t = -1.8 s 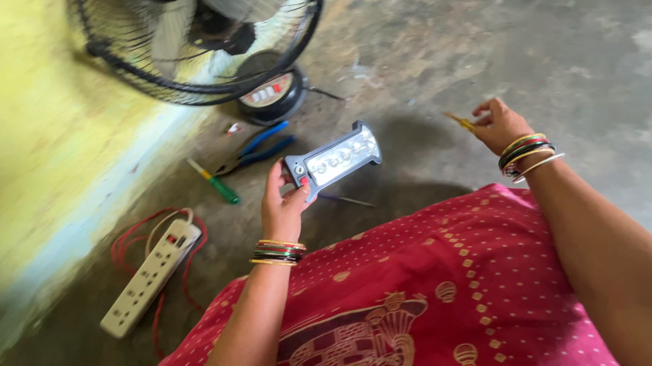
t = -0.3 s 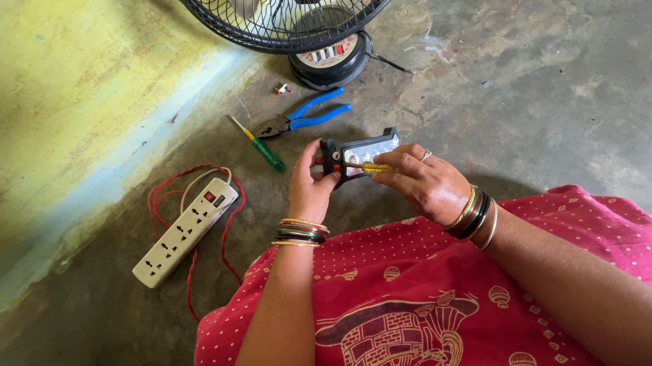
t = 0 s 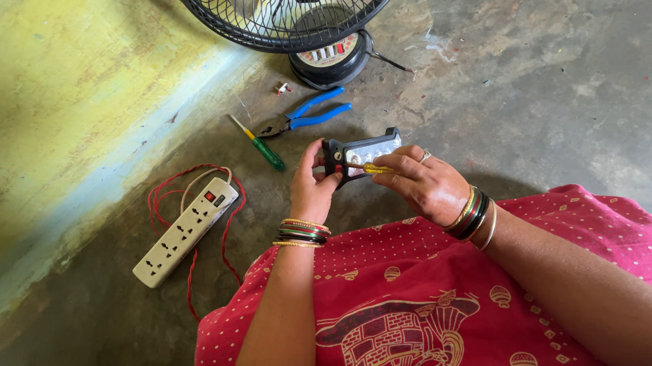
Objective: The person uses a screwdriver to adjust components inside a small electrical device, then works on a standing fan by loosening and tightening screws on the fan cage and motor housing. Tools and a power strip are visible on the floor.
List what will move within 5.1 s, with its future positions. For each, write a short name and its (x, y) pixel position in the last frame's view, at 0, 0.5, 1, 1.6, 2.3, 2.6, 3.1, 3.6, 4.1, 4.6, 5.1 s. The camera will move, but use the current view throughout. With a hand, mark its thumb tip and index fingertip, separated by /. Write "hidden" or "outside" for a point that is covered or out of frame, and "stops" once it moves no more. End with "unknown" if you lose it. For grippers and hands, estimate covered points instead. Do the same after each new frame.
black LED emergency lamp: (361, 157) (359, 158) (364, 158) (364, 160) (364, 162) (367, 162) (372, 167) (368, 175) (376, 201) (351, 170) (346, 169)
yellow screwdriver: (372, 168) (372, 167) (373, 171) (374, 168) (378, 172) (379, 176) (388, 159) (419, 124) (408, 144) (403, 143) (419, 148)
left hand: (339, 176)/(322, 141) (334, 176)/(319, 143) (338, 177)/(323, 141) (337, 179)/(323, 141) (335, 179)/(322, 145) (340, 181)/(327, 145) (342, 181)/(332, 149) (325, 187)/(321, 165) (340, 181)/(328, 161) (313, 172)/(294, 152) (307, 173)/(289, 155)
right hand: (402, 188)/(376, 174) (401, 188)/(378, 175) (398, 190)/(373, 176) (402, 184)/(380, 174) (401, 188)/(382, 178) (397, 191)/(381, 183) (416, 160)/(410, 151) (454, 120)/(453, 105) (441, 127)/(433, 120) (430, 135)/(432, 118) (430, 142)/(435, 132)

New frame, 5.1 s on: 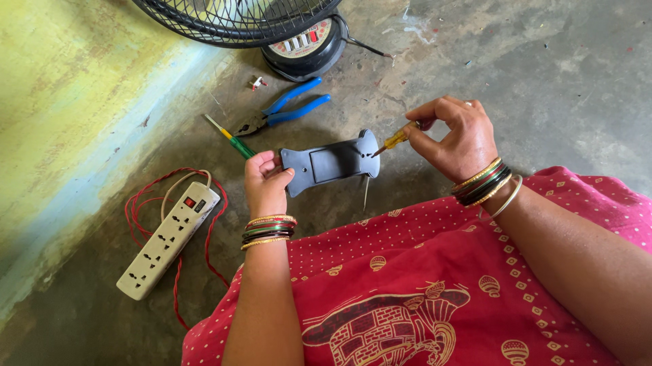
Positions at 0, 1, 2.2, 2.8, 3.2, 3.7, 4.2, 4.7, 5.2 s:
black LED emergency lamp: (330, 163) (330, 163) (333, 171) (339, 176) (345, 175) (357, 167) (375, 171) (337, 154) (341, 154)
yellow screwdriver: (397, 138) (387, 143) (416, 109) (390, 118) (369, 146) (376, 151) (379, 147) (374, 138) (366, 148)
left hand: (290, 170)/(271, 153) (291, 169)/(273, 155) (294, 167)/(289, 163) (300, 170)/(288, 155) (310, 167)/(297, 151) (338, 156)/(325, 141) (353, 166)/(355, 147) (332, 148)/(333, 129) (339, 167)/(334, 120)
right hand: (408, 131)/(413, 120) (396, 143)/(392, 136) (454, 93)/(451, 89) (424, 111)/(421, 101) (398, 145)/(393, 129) (390, 157)/(402, 135) (387, 151)/(397, 134) (395, 145)/(412, 131) (393, 150)/(399, 136)

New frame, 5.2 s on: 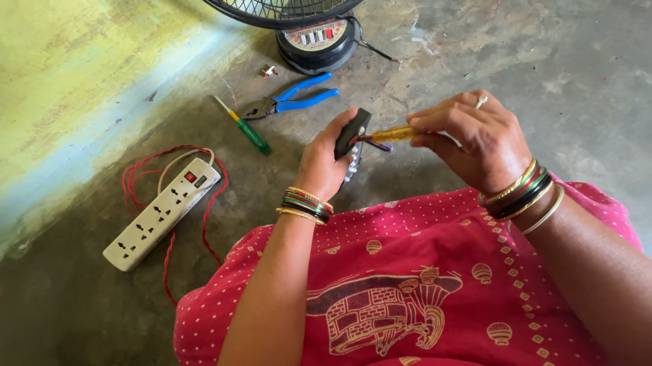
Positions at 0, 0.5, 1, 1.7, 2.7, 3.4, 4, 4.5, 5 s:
black LED emergency lamp: (351, 144) (346, 151) (346, 154) (341, 155) (340, 148) (322, 137) (303, 124) (191, 180) (162, 202)
yellow screwdriver: (388, 135) (373, 128) (371, 128) (370, 143) (390, 136) (420, 133) stops
left hand: (347, 157)/(350, 110) (348, 161)/(350, 114) (344, 159)/(350, 113) (341, 155)/(342, 111) (346, 153)/(337, 107) (300, 139)/(283, 116) (251, 134)/(255, 128) (157, 195)/(182, 196) (259, 149)/(245, 144)
right hand: (413, 140)/(422, 126) (394, 121)/(396, 107) (388, 122)/(390, 108) (389, 148)/(391, 132) (425, 133)/(420, 128) (447, 130)/(446, 125) (433, 148)/(435, 133) (448, 144)/(447, 131) (443, 158)/(441, 139)

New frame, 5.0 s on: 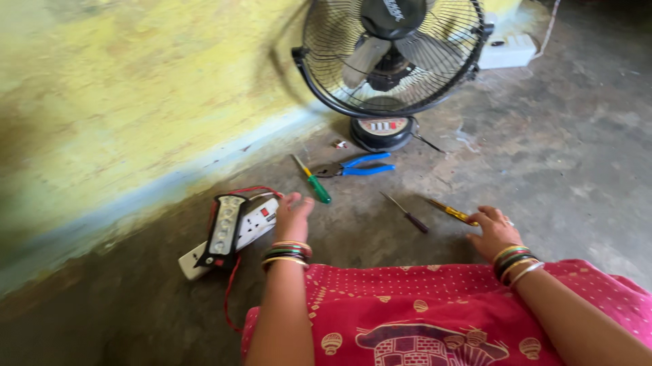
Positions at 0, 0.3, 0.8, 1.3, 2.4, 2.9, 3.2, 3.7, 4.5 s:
yellow screwdriver: (450, 211) (443, 209) (452, 192) (454, 166) hidden hidden hidden (457, 197) (457, 197)
black table fan with wire cage: (390, 53) (390, 53) (390, 53) (390, 53) (390, 53) (390, 53) (390, 53) (390, 53) (415, 57)
blue-handled pliers: (351, 168) (351, 168) (351, 168) (352, 165) (343, 186) (312, 193) (301, 206) stops
left hand: (309, 201)/(296, 195) (346, 225)/(329, 208) (347, 209)/(332, 180) (332, 179)/(336, 169) (376, 199)/(374, 178) (332, 204)/(335, 200) (341, 208)/(338, 186) (362, 199)/(359, 177) (360, 209)/(360, 183)
right hand: (470, 237)/(469, 220) (457, 233)/(455, 214) (465, 201)/(452, 193) (438, 191)/(451, 163) (432, 193)/(448, 162) (440, 191)/(459, 161) (445, 193)/(459, 167) (476, 93)/(483, 76) (463, 127)/(469, 129)

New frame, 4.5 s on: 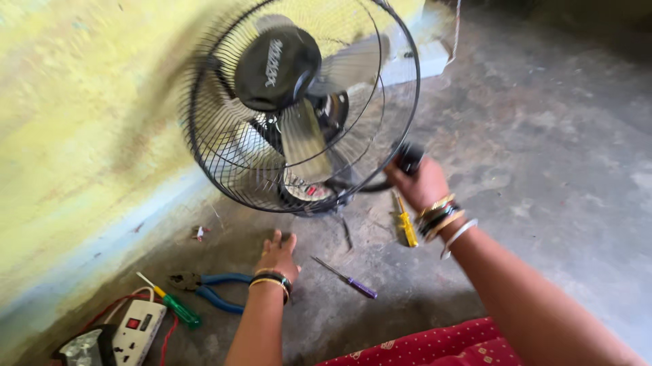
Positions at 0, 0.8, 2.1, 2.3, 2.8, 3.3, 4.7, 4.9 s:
black table fan with wire cage: (304, 110) (293, 186) (265, 199) (258, 201) (260, 189) (251, 189) (252, 188) (257, 183)
left hand: (298, 268)/(293, 235) (251, 294)/(258, 284) (246, 276)/(114, 205) (221, 224)/(99, 169) (174, 205)/(132, 184) (154, 204)/(123, 186) (149, 200)/(122, 183) (158, 201)/(124, 180)
right hand: (386, 168)/(393, 167) (250, 359)/(246, 334) (205, 107)/(212, 26) (260, 177)/(263, 79) (339, 249)/(362, 150) (380, 260)/(393, 195) (384, 249)/(375, 221) (383, 250)/(376, 222)

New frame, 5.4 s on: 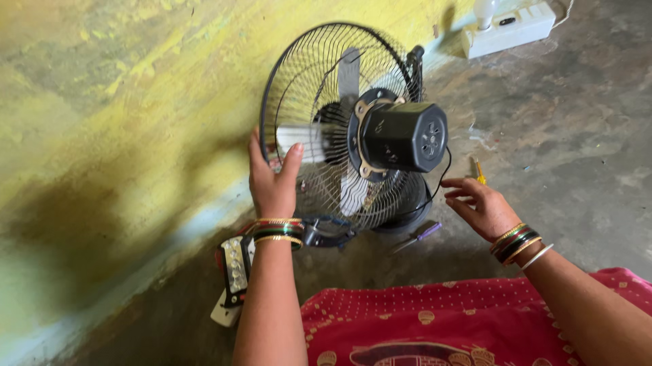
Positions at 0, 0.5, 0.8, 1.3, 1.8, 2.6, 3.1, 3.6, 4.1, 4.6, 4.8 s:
black table fan with wire cage: (344, 132) (349, 136) (350, 130) (373, 129) (384, 121) (369, 142) (367, 137) (356, 131) (373, 124) stops
left hand: (299, 148)/(265, 127) (322, 145)/(261, 112) (279, 180)/(257, 162) (316, 225)/(309, 219) (322, 227)/(314, 221) (267, 174)/(265, 164) (331, 175)/(260, 139) (333, 178)/(269, 143) (332, 184)/(282, 149) (344, 176)/(292, 155) (342, 171)/(295, 152)
right hand: (451, 201)/(444, 181) (448, 206)/(444, 190) (455, 215)/(448, 202) (455, 226)/(445, 214) (477, 170)/(500, 132) (460, 223)/(461, 188) (457, 245)/(444, 205) (478, 205)/(469, 194) (377, 222)/(380, 160) (380, 234)/(376, 180) (401, 231)/(389, 192)

